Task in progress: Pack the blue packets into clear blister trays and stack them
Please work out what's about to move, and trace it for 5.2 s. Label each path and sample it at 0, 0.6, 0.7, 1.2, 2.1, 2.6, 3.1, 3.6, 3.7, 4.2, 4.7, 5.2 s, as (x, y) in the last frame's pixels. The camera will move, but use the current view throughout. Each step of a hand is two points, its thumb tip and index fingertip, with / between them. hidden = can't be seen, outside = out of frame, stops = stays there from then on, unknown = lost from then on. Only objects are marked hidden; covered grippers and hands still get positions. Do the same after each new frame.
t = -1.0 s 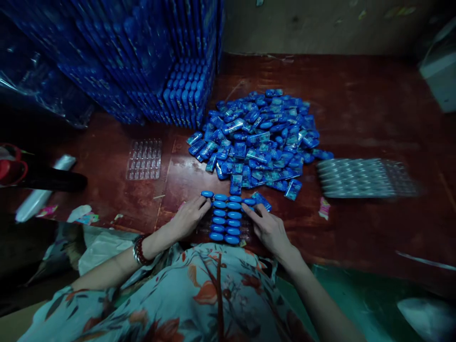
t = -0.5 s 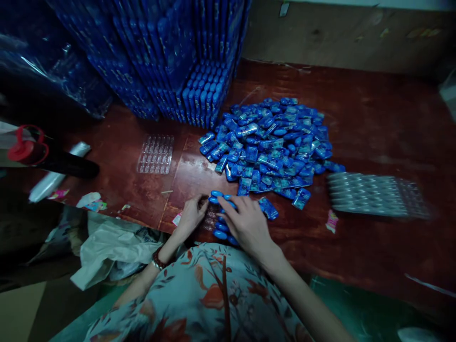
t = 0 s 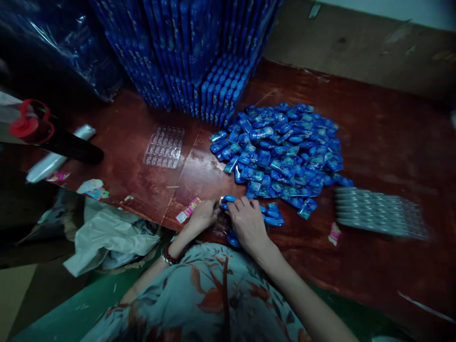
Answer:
clear blister tray with blue packets: (229, 226) (244, 228) (244, 228) (244, 228) (244, 228) (243, 223) (247, 214) stops
small blue packet: (224, 206) (252, 211) stops
small blue packet: hidden hidden hidden (227, 174) (225, 221) (228, 213) (231, 204) stops
small blue packet: hidden hidden hidden (277, 189) (270, 237) (265, 228) (271, 215) stops
small blue packet: hidden hidden hidden hidden hidden hidden hidden (251, 169) (235, 166) (219, 210) (218, 212) (228, 219)
small blue packet: hidden hidden hidden hidden hidden hidden hidden hidden (294, 190) (313, 208) (274, 228) (271, 225)
left hand: (216, 211)/(217, 211) (221, 185)/(221, 187) (233, 182)/(233, 178) (225, 178)/(224, 173) (217, 228)/(228, 221) (226, 216)/(232, 211) (239, 186)/(246, 186) (241, 178)/(246, 178) (234, 173)/(235, 168) (214, 213)/(217, 208) (214, 215)/(219, 213) (220, 221)/(226, 223)
right hand: (229, 209)/(227, 208) (271, 199)/(264, 197) (271, 195)/(265, 191) (278, 192)/(280, 185) (279, 244)/(269, 240) (276, 237)/(264, 230) (288, 213)/(277, 201) (284, 195)/(278, 183) (287, 199)/(283, 187) (303, 211)/(309, 201) (281, 235)/(275, 226) (270, 228)/(260, 218)

